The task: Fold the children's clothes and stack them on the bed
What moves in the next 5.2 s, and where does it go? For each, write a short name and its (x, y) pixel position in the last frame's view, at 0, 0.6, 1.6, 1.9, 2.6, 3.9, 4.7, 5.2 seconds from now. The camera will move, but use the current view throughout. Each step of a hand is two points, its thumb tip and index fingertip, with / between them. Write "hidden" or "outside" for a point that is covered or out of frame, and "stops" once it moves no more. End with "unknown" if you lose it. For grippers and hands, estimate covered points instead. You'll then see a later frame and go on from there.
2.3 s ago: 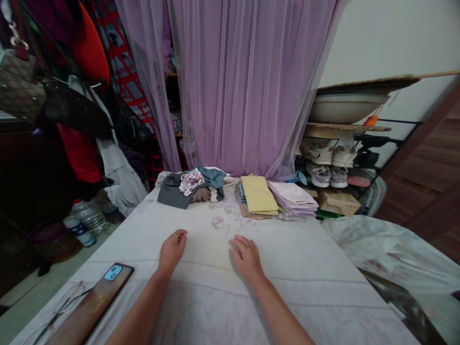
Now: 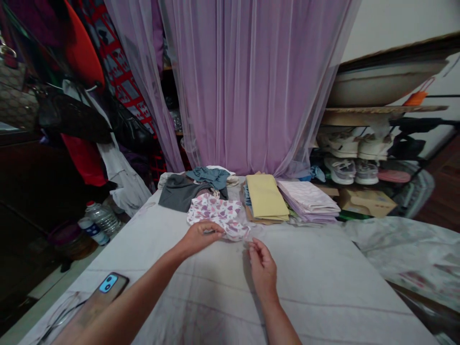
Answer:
white children's shorts with pink and purple hearts: (218, 214) (228, 266) (231, 269) (229, 267) (213, 266) (211, 300) (221, 294) (223, 292)
left hand: (223, 234)/(223, 233) (207, 234)/(206, 228) (213, 268)/(218, 252) (200, 268)/(208, 250) (205, 267)/(209, 258) (167, 322)/(184, 308) (202, 244)/(203, 238) (215, 226)/(210, 225)
right hand: (250, 247)/(250, 240) (256, 244)/(252, 242) (256, 245)/(254, 240) (263, 244)/(261, 240) (222, 265)/(218, 264) (269, 290)/(259, 284) (269, 245)/(272, 239) (256, 245)/(263, 242)

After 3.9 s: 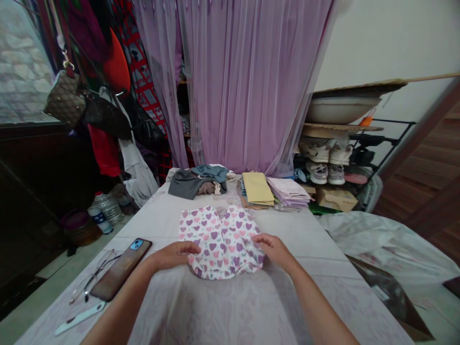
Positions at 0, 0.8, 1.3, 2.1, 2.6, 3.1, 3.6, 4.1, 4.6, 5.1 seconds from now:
white children's shorts with pink and purple hearts: (221, 243) (224, 253) (226, 252) (227, 253) (225, 253) (225, 217) (223, 227) (223, 236) stops
left hand: (191, 258)/(200, 254) (208, 222)/(208, 218) (218, 209)/(214, 209) (215, 210)/(216, 205) (207, 210)/(203, 210) (199, 183)/(197, 182) (187, 236)/(191, 240) (198, 213)/(199, 211) (204, 204)/(204, 200) (221, 220)/(222, 213)
right hand: (258, 245)/(251, 242) (259, 220)/(262, 218) (250, 218)/(255, 218) (263, 218)/(262, 215) (249, 219)/(247, 212) (254, 193)/(255, 189) (257, 255)/(249, 254) (252, 217)/(251, 222) (246, 211)/(245, 207) (240, 206)/(244, 211)

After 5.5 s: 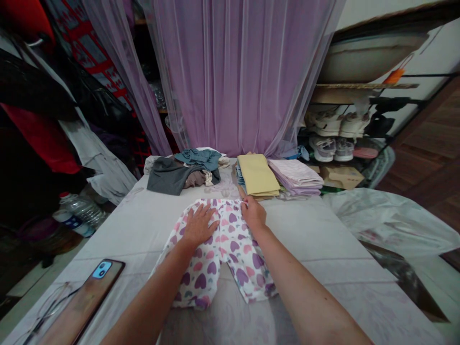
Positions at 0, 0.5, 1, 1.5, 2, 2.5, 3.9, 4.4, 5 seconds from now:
left hand: (217, 221)/(215, 209) (218, 222)/(217, 208) (222, 263)/(224, 247) (193, 296)/(198, 275) (204, 292)/(204, 294) (172, 291)/(177, 272) (200, 274)/(200, 251) (219, 298)/(224, 274) (234, 295)/(241, 278)
right hand: (244, 202)/(244, 200) (235, 229)/(237, 215) (277, 264)/(267, 259) (253, 295)/(243, 293) (245, 297)/(243, 297) (211, 316)/(212, 303) (252, 271)/(245, 263) (257, 299)/(245, 286) (248, 289)/(243, 295)

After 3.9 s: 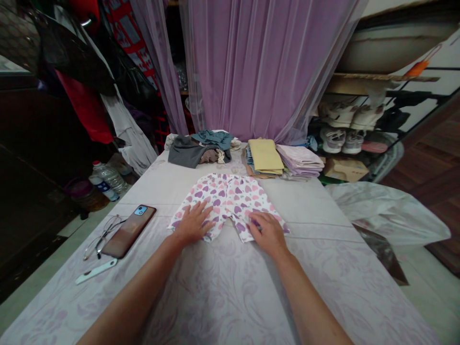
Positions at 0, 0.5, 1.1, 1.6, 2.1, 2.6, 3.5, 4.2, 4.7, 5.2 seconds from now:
white children's shorts with pink and purple hearts: (228, 203) (230, 202) (229, 202) (229, 202) (227, 201) (230, 202) (228, 203) (214, 207) (212, 208) (201, 215)
left hand: (212, 222)/(212, 208) (226, 236)/(230, 223) (237, 235)/(244, 224) (242, 224)/(237, 230) (243, 235)/(248, 223) (246, 241)/(256, 234) (224, 223)/(225, 215) (190, 204)/(202, 207) (199, 221)/(197, 222) (172, 227)/(171, 218)
right hand: (252, 222)/(247, 218) (254, 238)/(246, 230) (248, 230)/(244, 235) (286, 228)/(280, 225) (281, 235)/(275, 235) (285, 229)/(280, 231) (282, 222)/(280, 223) (206, 204)/(200, 203) (243, 178)/(239, 177) (207, 175)/(203, 173)

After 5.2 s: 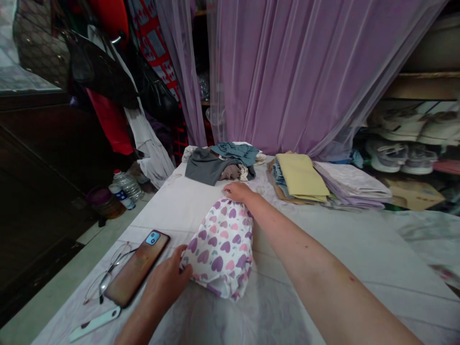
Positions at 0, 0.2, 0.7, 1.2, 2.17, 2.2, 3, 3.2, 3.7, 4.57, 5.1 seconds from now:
white children's shorts with pink and purple hearts: (221, 247) (224, 246) (231, 199) (264, 247) (269, 251) (269, 252) (272, 255) (270, 254) (264, 252) (268, 256) (264, 255)
left hand: (187, 264)/(186, 248) (191, 255)/(186, 252) (196, 214)/(196, 204) (219, 263)/(223, 257) (227, 265)/(223, 264) (228, 265)/(223, 264) (234, 263)/(226, 263) (255, 246)/(255, 238) (254, 248)/(254, 233) (248, 238)/(251, 234) (251, 240)/(248, 228)
right hand: (228, 195)/(223, 192) (233, 201)/(229, 199) (274, 170)/(266, 162) (336, 283)/(313, 264) (324, 283)/(314, 272) (324, 283)/(315, 275) (326, 284)/(323, 286) (294, 255)/(286, 246) (277, 255)/(271, 247) (249, 225)/(251, 224) (247, 214)/(250, 213)

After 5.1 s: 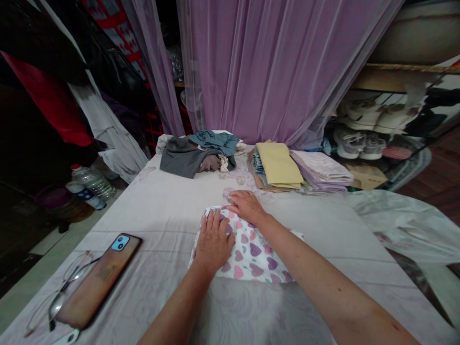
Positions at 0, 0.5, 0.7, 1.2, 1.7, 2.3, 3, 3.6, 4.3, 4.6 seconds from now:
left hand: (231, 233)/(228, 222) (230, 232)/(228, 221) (226, 229)/(226, 220) (205, 215)/(206, 219) (213, 207)/(210, 215) (208, 207)/(208, 206) (208, 211)/(210, 207) (208, 218)/(209, 211) (209, 243)/(203, 252) (200, 225)/(204, 225)
right hand: (228, 207)/(231, 205) (236, 223)/(229, 215) (236, 223)/(229, 213) (215, 225)/(213, 222) (213, 230)/(215, 223) (213, 229)/(213, 210) (216, 207)/(211, 202) (217, 207)/(214, 207) (212, 212)/(208, 213) (218, 219)/(215, 219)

